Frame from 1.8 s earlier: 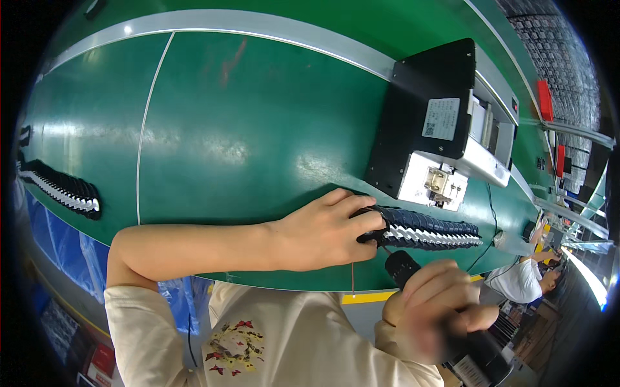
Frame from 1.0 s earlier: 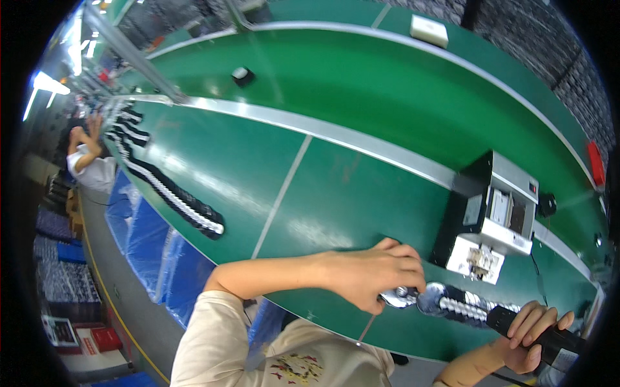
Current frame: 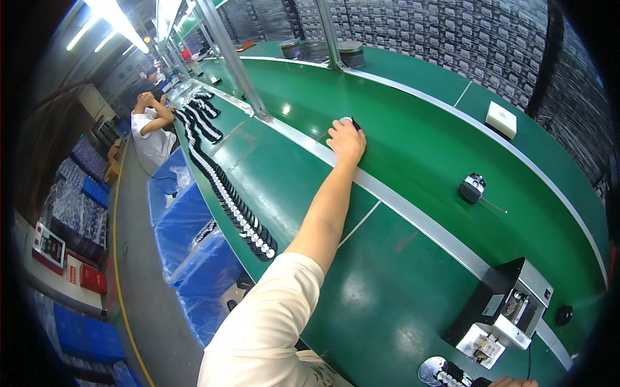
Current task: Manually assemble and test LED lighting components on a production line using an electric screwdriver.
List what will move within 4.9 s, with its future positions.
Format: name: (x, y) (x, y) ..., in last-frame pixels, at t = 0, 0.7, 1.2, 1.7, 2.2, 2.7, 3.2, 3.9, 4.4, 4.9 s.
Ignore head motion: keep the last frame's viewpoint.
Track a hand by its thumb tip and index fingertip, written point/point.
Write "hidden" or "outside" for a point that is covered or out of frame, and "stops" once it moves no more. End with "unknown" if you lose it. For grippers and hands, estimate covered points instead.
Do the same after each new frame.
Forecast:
black electric screwdriver: (486, 383) outside hidden outside outside outside (528, 377) outside outside outside
black LED housing with red wire: (350, 125) (373, 131) (418, 327) (436, 367) stops
left hand: (365, 134)/(345, 124) (370, 131)/(362, 130) (405, 303)/(407, 298) (409, 373)/(420, 374) (412, 378)/(428, 379) stops

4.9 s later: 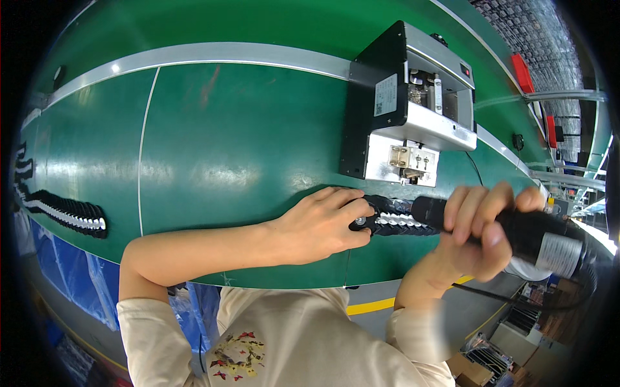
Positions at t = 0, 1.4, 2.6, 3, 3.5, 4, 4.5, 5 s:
black electric screwdriver: (504, 232) (514, 252) (524, 218) (504, 201) (497, 192) (476, 174) (492, 183) (491, 179)
black LED housing with red wire: (360, 219) (363, 218) outside stops
black LED housing with red wire: (58, 75) (58, 75) (58, 75) (58, 75) (58, 75) (58, 75) (58, 75) (113, 36)
left hand: (347, 239)/(360, 233) (344, 242)/(366, 233) (250, 115)/(260, 98) (259, 126)/(265, 118) (264, 97)/(248, 104) (274, 107)/(256, 112) (233, 76)/(222, 83) (140, 36)/(122, 42)
right hand: (493, 231)/(530, 190) (534, 297)/(557, 207) (511, 217)/(526, 163) (479, 197)/(488, 149) (470, 192)/(483, 146) (473, 165)/(478, 135) (467, 175)/(473, 143) (464, 170)/(472, 141)

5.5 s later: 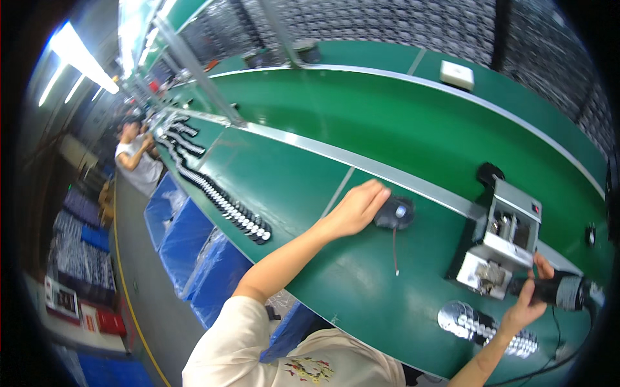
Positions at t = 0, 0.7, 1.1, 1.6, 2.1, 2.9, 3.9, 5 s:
black electric screwdriver: (552, 289) (557, 294) (555, 295) (549, 319) (549, 284) (514, 307) (536, 301) (491, 328)
black LED housing with red wire: (393, 213) (442, 297) (457, 307) (459, 308) (455, 308) (444, 302) stops
left hand: (386, 193)/(381, 198) (411, 312)/(424, 308) (430, 326)/(445, 327) (428, 329)/(447, 328) (434, 327)/(445, 327) (426, 325)/(437, 325) (427, 326)/(440, 325) (429, 330)/(439, 328)
right hand: (529, 281)/(543, 261) (521, 279)/(546, 260) (518, 278)/(545, 259) (540, 319)/(578, 272) (544, 279)/(573, 233) (501, 309)/(538, 286) (542, 306)/(578, 260) (474, 340)/(507, 315)

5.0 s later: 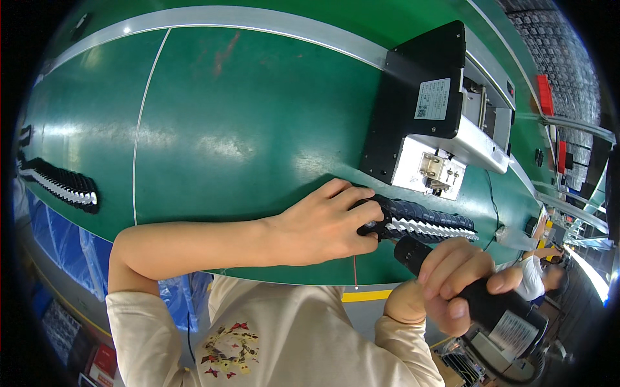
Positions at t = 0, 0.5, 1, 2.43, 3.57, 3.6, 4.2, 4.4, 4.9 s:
black electric screwdriver: (475, 295) (455, 313) (532, 279) (505, 160) (513, 220) (513, 222) (521, 236) (524, 241) (529, 244)
black LED housing with red wire: (371, 219) (370, 219) (357, 246) (523, 78) stops
black LED housing with red wire: (82, 24) (82, 24) (82, 24) (82, 24) outside outside (337, 184) (340, 188) (428, 245)
left hand: (355, 245)/(368, 240) (354, 246)/(364, 241) (323, 251)/(364, 241) (240, 41)/(211, 59) outside/(149, 3) outside (268, 163)/(272, 147) (272, 191)/(284, 186) (348, 236)/(371, 236)
right hand: (449, 308)/(498, 279) (414, 312)/(465, 297) (530, 301)/(569, 253) (475, 170)/(505, 156) (490, 203)/(517, 174) (492, 208)/(518, 178) (489, 212)/(522, 180) (489, 214)/(525, 182) (508, 238)/(525, 183)

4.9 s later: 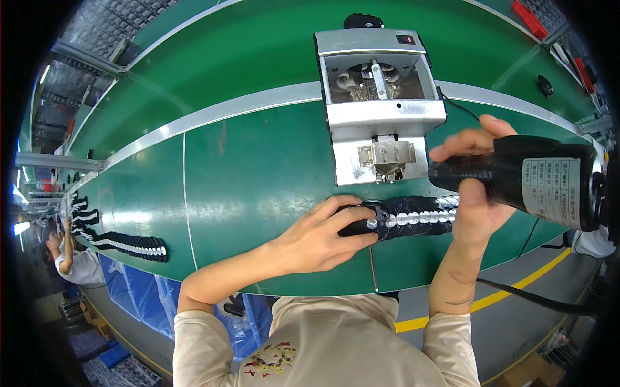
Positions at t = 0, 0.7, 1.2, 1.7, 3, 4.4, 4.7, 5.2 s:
black electric screwdriver: (518, 179) (512, 177) (471, 134) (452, 223) (484, 151) (411, 283) (507, 227) (521, 194)
black LED housing with red wire: (359, 222) (349, 220) (347, 218) (348, 219) (349, 223) (358, 221) (356, 222) (357, 226)
left hand: (354, 245)/(372, 240) (357, 253)/(380, 239) (365, 244)/(380, 237) (364, 244)/(381, 238) (364, 243)/(380, 237) (365, 256)/(380, 243) (364, 250)/(381, 239) (360, 246)/(377, 236)
right hand: (462, 184)/(483, 113) (544, 200)/(558, 61) (432, 126)/(450, 37) (426, 232)/(487, 163) (454, 136)/(486, 45) (376, 285)/(410, 256) (516, 254)/(556, 157) (485, 193)/(517, 117)

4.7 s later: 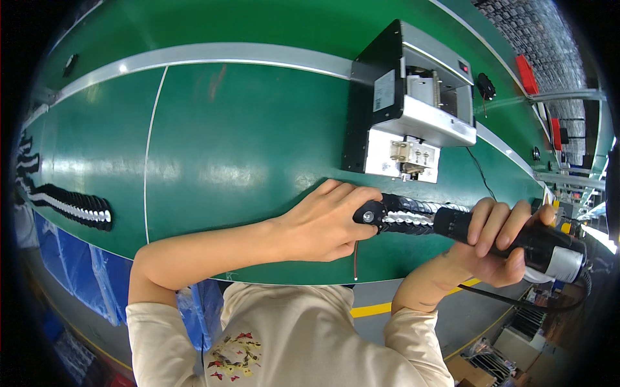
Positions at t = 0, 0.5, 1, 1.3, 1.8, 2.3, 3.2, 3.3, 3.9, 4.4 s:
black electric screwdriver: (513, 240) (524, 219) (499, 227) (490, 223) (479, 231) (519, 234) (516, 232) (514, 232) (508, 225) (513, 225)
black LED housing with red wire: (368, 214) (372, 216) (377, 217) (375, 216) (367, 214) (365, 230) outside stops
black LED housing with red wire: (70, 65) (70, 65) (70, 65) (70, 65) (70, 65) (70, 65) (70, 65) (70, 65) (118, 1) (297, 175)
left hand: (350, 241)/(372, 233) (347, 236)/(368, 229) (342, 239)/(365, 230) (343, 239)/(366, 229) (349, 239)/(371, 230) (339, 244)/(371, 232) (116, 57)/(102, 62) (115, 55)/(100, 60) (112, 28)/(122, 26) (264, 149)/(268, 142)
right hand: (520, 259)/(553, 204) (504, 213)/(532, 168) (445, 233)/(475, 186) (438, 227)/(466, 178) (435, 236)/(459, 198) (507, 248)/(540, 192) (494, 234)/(518, 192) (489, 235)/(515, 195) (488, 229)/(507, 184) (490, 230)/(513, 178)

